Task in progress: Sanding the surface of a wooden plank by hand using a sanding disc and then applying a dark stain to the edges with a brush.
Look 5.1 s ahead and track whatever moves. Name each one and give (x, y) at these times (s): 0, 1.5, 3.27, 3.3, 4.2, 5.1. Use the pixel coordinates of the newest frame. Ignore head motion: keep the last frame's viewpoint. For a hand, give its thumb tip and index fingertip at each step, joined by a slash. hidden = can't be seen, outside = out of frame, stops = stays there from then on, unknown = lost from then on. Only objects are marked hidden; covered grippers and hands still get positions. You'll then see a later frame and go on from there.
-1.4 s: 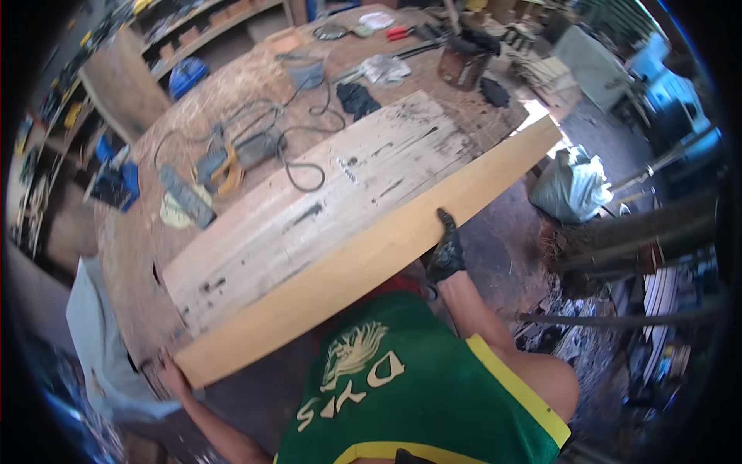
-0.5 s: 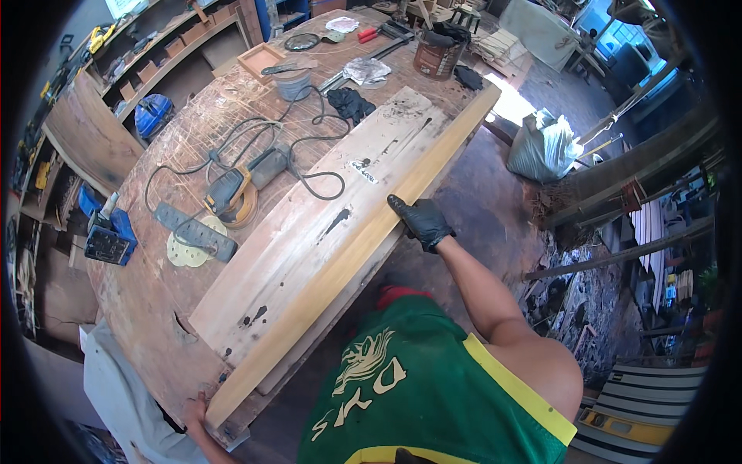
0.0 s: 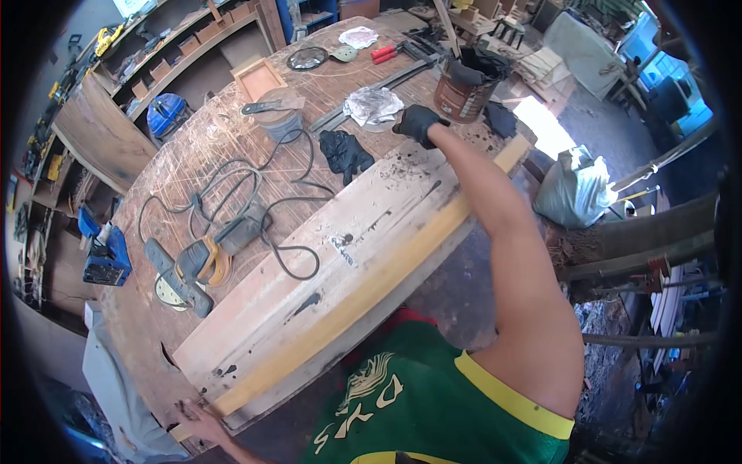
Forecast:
round perforated sanding disc: hidden (360, 121) (241, 362) (241, 360) (190, 417) (163, 422)
left hand: (187, 400)/(180, 402) (274, 420)/(255, 423) (253, 367)/(231, 339) (254, 365)/(231, 338) (196, 415)/(184, 397) (165, 425)/(161, 415)
right hand: (394, 129)/(403, 125) (367, 118)/(376, 105) (405, 399)/(413, 381) (412, 404)/(423, 385) (350, 439)/(371, 433) (359, 447)/(376, 441)

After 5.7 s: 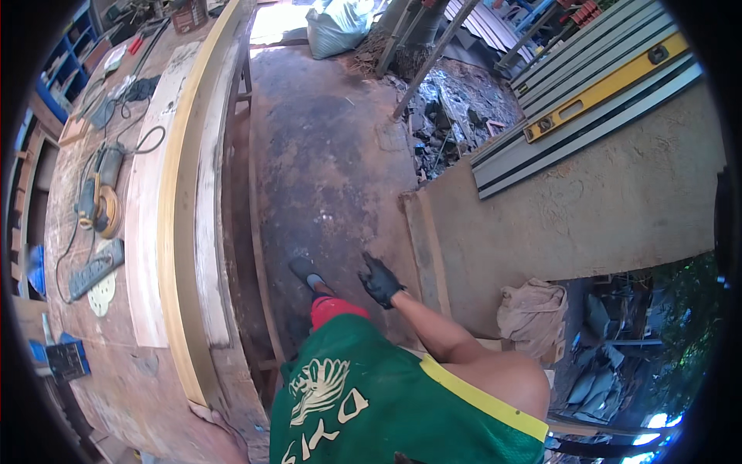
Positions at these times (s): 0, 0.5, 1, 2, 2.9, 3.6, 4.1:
round perforated sanding disc: (206, 412) (173, 314) (171, 295) (191, 363) (177, 287) (173, 240) (221, 445)
left hand: (214, 414)/(180, 405) (189, 343)/(162, 331) (187, 325)/(164, 303) (210, 391)/(207, 360) (195, 306)/(195, 291) (190, 256)/(190, 242) (242, 460)/(230, 442)
right hand: (360, 273)/(366, 254) (346, 270)/(348, 250) (325, 260)/(324, 238) (356, 279)/(354, 259) (369, 273)/(373, 257) (372, 266)/(377, 253) (357, 285)/(361, 273)

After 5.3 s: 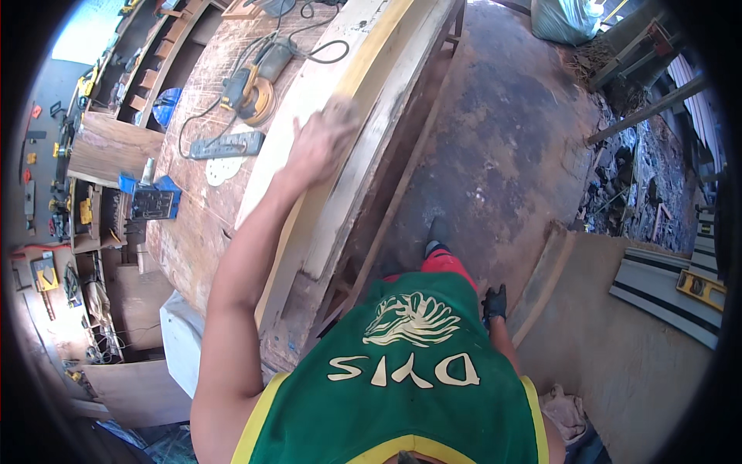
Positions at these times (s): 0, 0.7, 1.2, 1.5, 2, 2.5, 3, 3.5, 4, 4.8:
round perforated sanding disc: (340, 116) (394, 27) (349, 105) (374, 57) (345, 101) (382, 32) (323, 136) (396, 21) (396, 20) (417, 1)
left hand: (344, 141)/(355, 125) (402, 43)/(409, 40) (344, 131)/(348, 92) (365, 81)/(383, 48) (339, 131)/(359, 102) (386, 49)/(391, 44) (332, 164)/(340, 141) (402, 37)/(405, 31) (403, 37)/(406, 31) (397, 3)/(394, 8)
right hand: (490, 288)/(502, 283) (514, 251)/(527, 247) (504, 242)/(517, 241) (516, 239)/(532, 236) (504, 266)/(515, 270) (522, 243)/(534, 246) (511, 242)/(526, 237) (541, 174)/(556, 167) (532, 164)/(545, 157) outside

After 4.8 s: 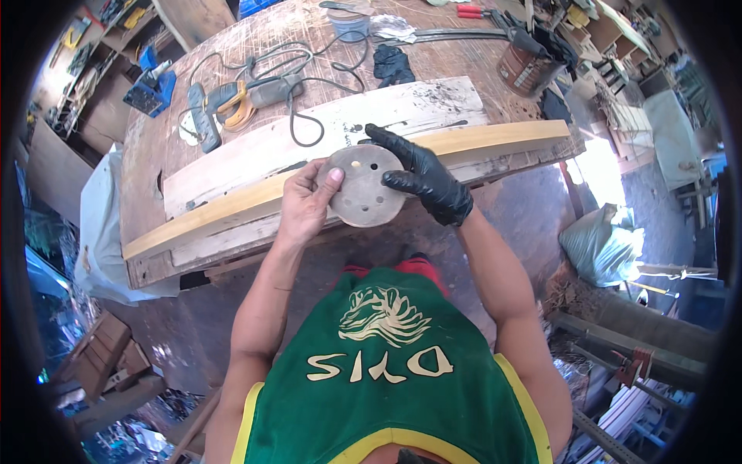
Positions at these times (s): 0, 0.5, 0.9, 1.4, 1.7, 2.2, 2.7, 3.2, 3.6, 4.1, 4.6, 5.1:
round perforated sanding disc: (364, 184) (391, 171) (361, 169) (357, 172) (539, 136) (498, 139) (442, 146) (537, 136) hidden hidden hidden hidden
left hand: (341, 172)/(346, 166) (241, 234)/(242, 221) (240, 242)/(245, 228) (278, 217)/(271, 193) (342, 223)/(328, 204) (399, 199)/(362, 171) (383, 250)/(340, 227) (340, 318)/(307, 317) (341, 350)/(315, 357) (285, 372)/(270, 376) (258, 388)/(252, 393) (227, 397)/(229, 409)
right hand: (376, 185)/(368, 134) (393, 181)/(381, 143) (350, 183)/(342, 148) (346, 187)/(341, 148) (530, 145)/(527, 112) (494, 149)/(485, 121) (440, 162)/(433, 122) (533, 149)/(527, 112) (349, 187)/(323, 151) (347, 178)/(318, 145) (211, 222)/(187, 195) (146, 260)/(125, 238)

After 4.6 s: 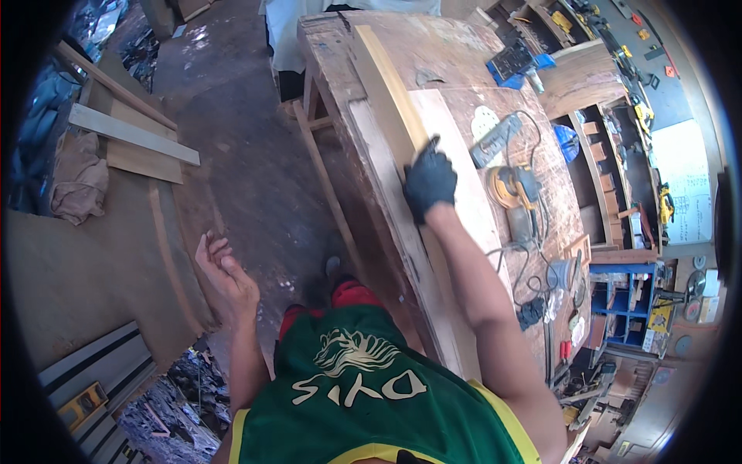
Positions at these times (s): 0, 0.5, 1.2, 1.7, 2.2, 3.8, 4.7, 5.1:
long yellow wooden plank: (438, 220) (438, 220) (438, 220) (438, 220) (438, 220) (462, 285) (435, 251) (430, 270)
round perforated sanding disc: hidden hidden (372, 54) (370, 46) (381, 61) (383, 85) hidden hidden
left hand: (225, 256)/(206, 235) (194, 202)/(171, 195) (249, 91)/(228, 86) (247, 57)/(237, 50) (246, 55)/(246, 54) (382, 78)/(396, 78) (428, 198)/(466, 182) (380, 104)/(422, 93)
right hand: (411, 168)/(442, 140) (344, 50)/(373, 23) (357, 62)/(379, 43) (351, 51)/(382, 45) (370, 69)/(395, 68) (382, 108)/(378, 83) (440, 322)/(464, 308) (346, 416)/(354, 429)

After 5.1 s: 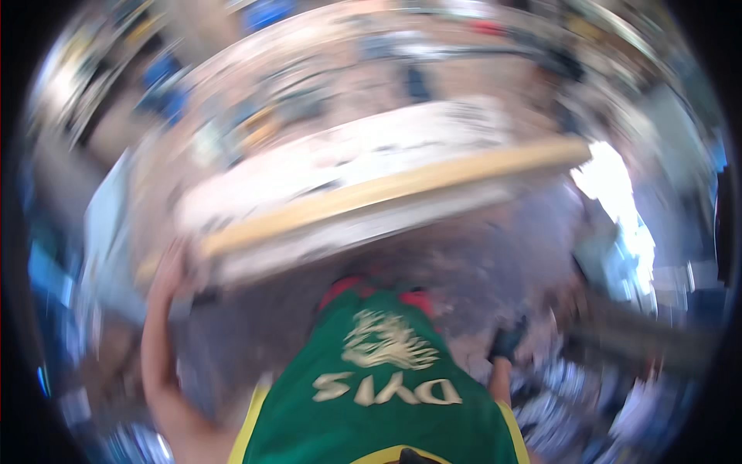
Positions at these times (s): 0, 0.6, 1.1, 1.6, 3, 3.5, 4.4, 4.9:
long yellow wooden plank: (354, 197) (354, 197) (354, 197) (354, 197) (354, 197) (341, 205) (347, 208) (347, 208)
round perforated sanding disc: hidden hidden (314, 225) (525, 167) (569, 211) (573, 167) (578, 170) (573, 159)
left hand: (195, 270)/(182, 234) (224, 269)/(212, 243) (322, 244)/(310, 204) (534, 185)/(506, 155) (556, 197)/(554, 204) (548, 179)/(546, 150) stops
right hand: (500, 318)/(521, 311) (441, 354)/(468, 348) (446, 323)/(472, 321) (500, 329)/(517, 336) (576, 216)/(570, 198) (571, 185)/(576, 154) stops

